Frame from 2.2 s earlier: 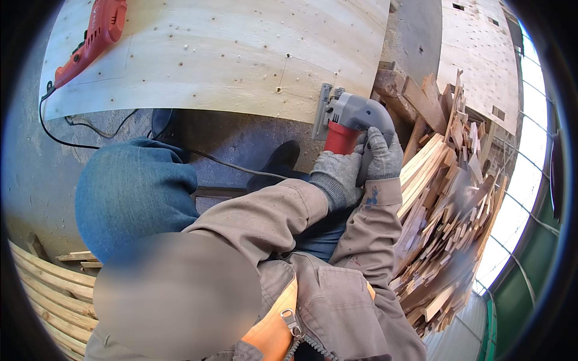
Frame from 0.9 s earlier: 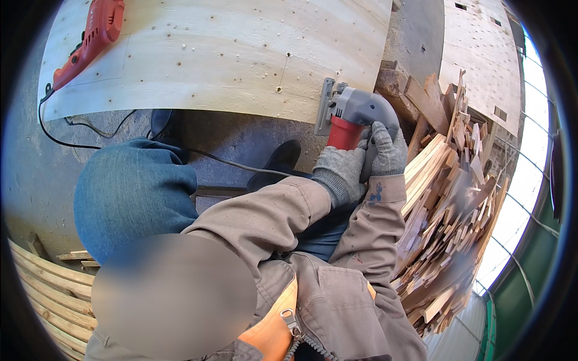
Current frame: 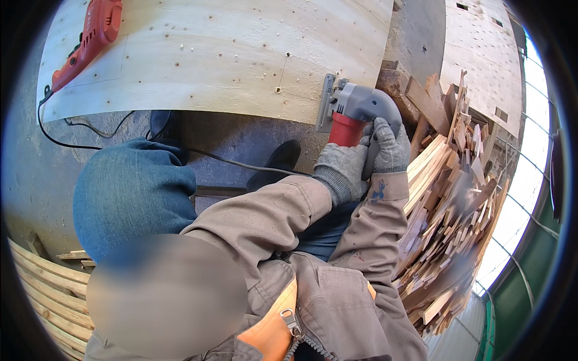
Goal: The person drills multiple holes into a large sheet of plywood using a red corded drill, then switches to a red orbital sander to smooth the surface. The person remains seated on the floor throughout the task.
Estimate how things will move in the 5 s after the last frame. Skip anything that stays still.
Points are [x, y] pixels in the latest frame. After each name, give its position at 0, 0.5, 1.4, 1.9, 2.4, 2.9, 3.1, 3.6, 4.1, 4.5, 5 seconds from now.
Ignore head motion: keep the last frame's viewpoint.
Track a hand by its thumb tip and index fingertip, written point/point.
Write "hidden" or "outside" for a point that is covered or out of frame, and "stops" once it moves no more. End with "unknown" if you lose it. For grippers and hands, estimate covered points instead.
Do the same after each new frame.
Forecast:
red and grey corded jigsaw: [356, 115] [356, 111] [357, 107] [359, 107] stops
left hand: [367, 182]/[362, 150] [368, 178]/[364, 145] [371, 174]/[365, 142] [373, 174]/[367, 146] [373, 171]/[368, 139] [372, 170]/[367, 140] [372, 170]/[367, 140] [375, 167]/[366, 146] [378, 167]/[367, 146] [377, 166]/[366, 144] [367, 162]/[363, 132]
right hand: [379, 120]/[379, 117] [380, 116]/[379, 114] [382, 112]/[380, 111] [383, 111]/[382, 110] [383, 109]/[381, 107] [382, 108]/[382, 106] [383, 107]/[382, 105] [384, 107]/[383, 103] [384, 105]/[382, 102] [380, 103]/[381, 99] [372, 96]/[375, 92]

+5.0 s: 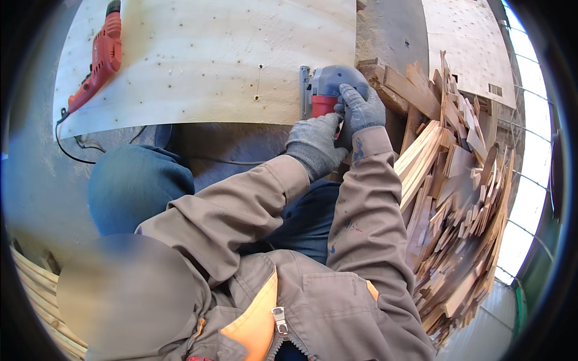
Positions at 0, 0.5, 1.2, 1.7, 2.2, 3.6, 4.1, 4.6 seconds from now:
red and grey corded jigsaw: [331, 96] [325, 96] [332, 100] [333, 99] [356, 106] [280, 133] [275, 132] [269, 132]
left hand: [348, 148]/[339, 121] [338, 73]/[344, 44] [297, 49]/[292, 32] [293, 53]/[286, 37] [297, 52]/[293, 35] [278, 37]/[272, 22] [275, 39]/[268, 22] [273, 37]/[266, 21]
right hand: [342, 87]/[347, 84] [330, 78]/[339, 80] [338, 88]/[344, 94] [337, 102]/[338, 99] [376, 117]/[377, 113] [287, 144]/[294, 135] [281, 143]/[288, 134] [272, 137]/[280, 129]

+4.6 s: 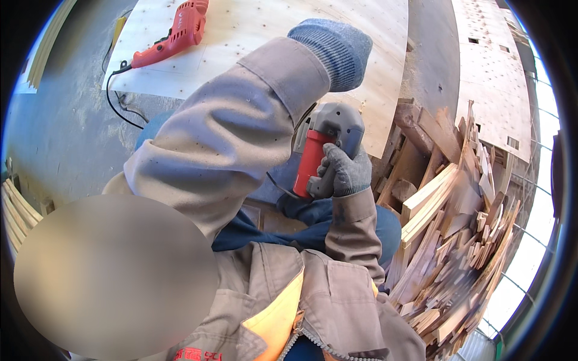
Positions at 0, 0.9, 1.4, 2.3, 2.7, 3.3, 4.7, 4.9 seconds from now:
red and grey corded jigsaw: [325, 140] [321, 142] [324, 131] [325, 131] [325, 131] [326, 130] [328, 127] [328, 126]
left hand: [355, 65]/[348, 49] [306, 142]/[306, 133] [328, 193]/[321, 171] [337, 193]/[331, 169] [336, 192]/[332, 166] [338, 189]/[333, 162] [339, 186]/[336, 160] [341, 184]/[336, 159]
right hand: [328, 145]/[334, 140] [324, 137]/[330, 135] [331, 135]/[340, 134] [341, 135]/[344, 131] [341, 135]/[345, 129] [344, 135]/[347, 130] [345, 130]/[349, 128] [346, 129]/[350, 128]

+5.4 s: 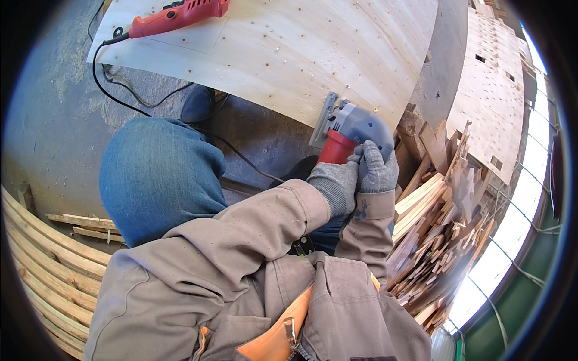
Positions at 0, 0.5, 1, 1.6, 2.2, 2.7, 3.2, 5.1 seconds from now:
red and grey corded jigsaw: [349, 134] [349, 132] [350, 132] [351, 130] [351, 128] [352, 128] [351, 126] [355, 123]
right hand: [368, 143]/[370, 139] [369, 142]/[371, 137] [370, 142]/[371, 136] [372, 140]/[372, 135] [373, 138]/[373, 133] [373, 137]/[373, 131] [373, 135]/[374, 131] [377, 130]/[378, 127]

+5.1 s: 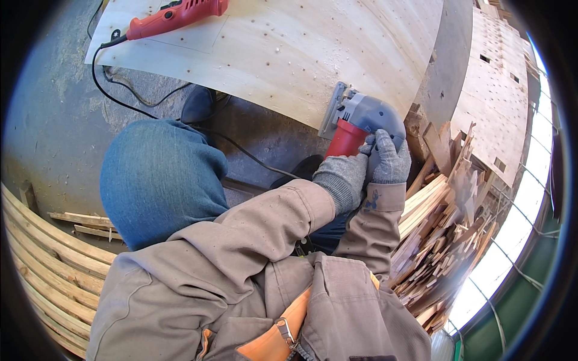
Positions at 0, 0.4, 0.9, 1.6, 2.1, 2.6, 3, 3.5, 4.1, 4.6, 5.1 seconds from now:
red and grey corded jigsaw: [359, 125] [359, 123] [360, 122] [361, 120] [361, 119] [362, 118] [362, 116] [363, 115] stops
left hand: [360, 190]/[355, 162] [361, 190]/[355, 166] [363, 189]/[357, 164] [363, 186]/[358, 162] [363, 185]/[359, 162] [363, 186]/[359, 159] [365, 186]/[360, 156] [365, 184]/[361, 155] [366, 184]/[360, 152] [368, 184]/[362, 153] [367, 178]/[364, 152]

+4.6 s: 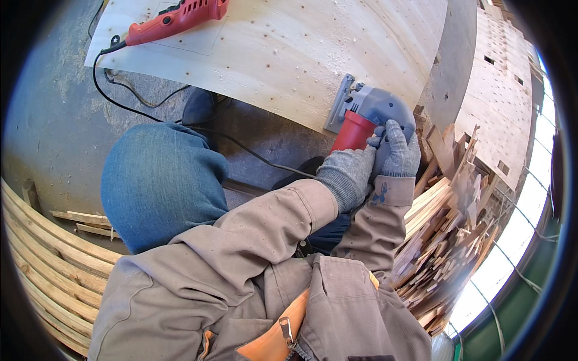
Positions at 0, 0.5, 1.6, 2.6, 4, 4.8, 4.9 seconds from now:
red and grey corded jigsaw: [367, 116] [365, 114] [366, 113] [366, 113] [363, 119] [356, 143] [355, 142]
left hand: [368, 186]/[363, 155] [367, 180]/[365, 154] [368, 180]/[365, 152] [369, 180]/[365, 154] [361, 181]/[357, 161] [336, 198]/[340, 182] [334, 200]/[340, 183]
right hand: [390, 123]/[390, 119] [389, 122]/[390, 115] [389, 121]/[390, 115] [390, 121]/[389, 116] [379, 130]/[381, 125] [354, 181]/[362, 170] [354, 179]/[363, 168]

